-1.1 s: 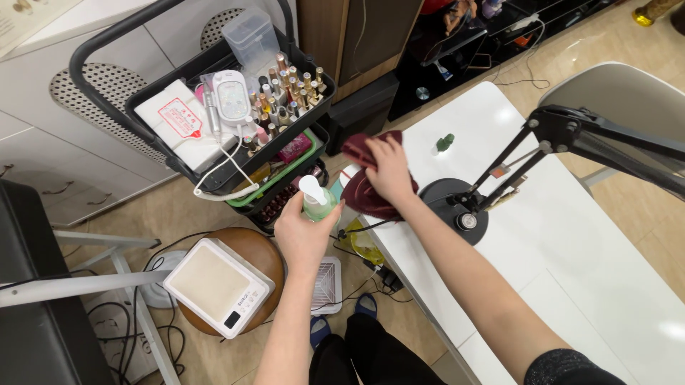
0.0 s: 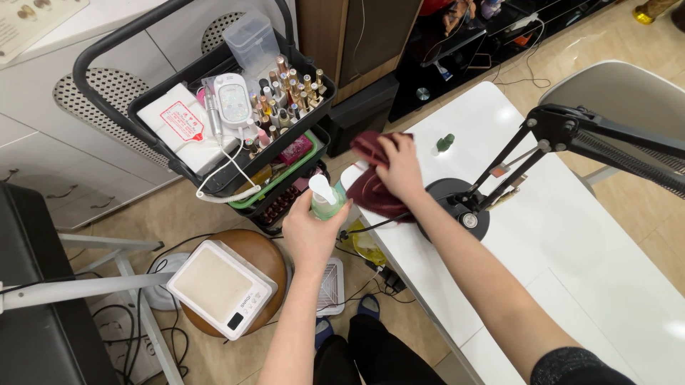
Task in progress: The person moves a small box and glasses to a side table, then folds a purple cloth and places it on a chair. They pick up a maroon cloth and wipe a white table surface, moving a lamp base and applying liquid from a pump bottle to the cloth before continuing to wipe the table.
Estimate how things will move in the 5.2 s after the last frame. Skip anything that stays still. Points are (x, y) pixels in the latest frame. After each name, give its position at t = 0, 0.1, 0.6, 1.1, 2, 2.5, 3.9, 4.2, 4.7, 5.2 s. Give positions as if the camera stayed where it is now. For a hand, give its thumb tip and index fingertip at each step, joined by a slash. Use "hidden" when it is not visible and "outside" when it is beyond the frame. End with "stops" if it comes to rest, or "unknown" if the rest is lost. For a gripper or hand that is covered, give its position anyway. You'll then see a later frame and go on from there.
maroon cloth: (380, 178) (384, 172) (368, 190) (403, 183) (474, 290) (465, 293) (515, 304) (498, 325) (511, 299) (519, 321)
green pump bottle: (326, 201) (325, 202) (314, 201) (306, 189) (399, 159) (400, 161) (399, 168) stops
left hand: (350, 204)/(319, 189) (348, 206)/(319, 189) (342, 207)/(308, 192) (338, 195)/(305, 183) (432, 175)/(408, 153) (433, 176)/(407, 151) (475, 251)/(458, 214) (468, 247)/(457, 215) stops
right hand: (381, 167)/(380, 140) (387, 159)/(392, 133) (364, 181)/(355, 153) (416, 177)/(424, 143) (481, 301)/(474, 269) (443, 286)/(441, 263) (501, 289)/(513, 264) (474, 317)/(477, 289) (488, 278)/(508, 257) (501, 301)/(513, 278)

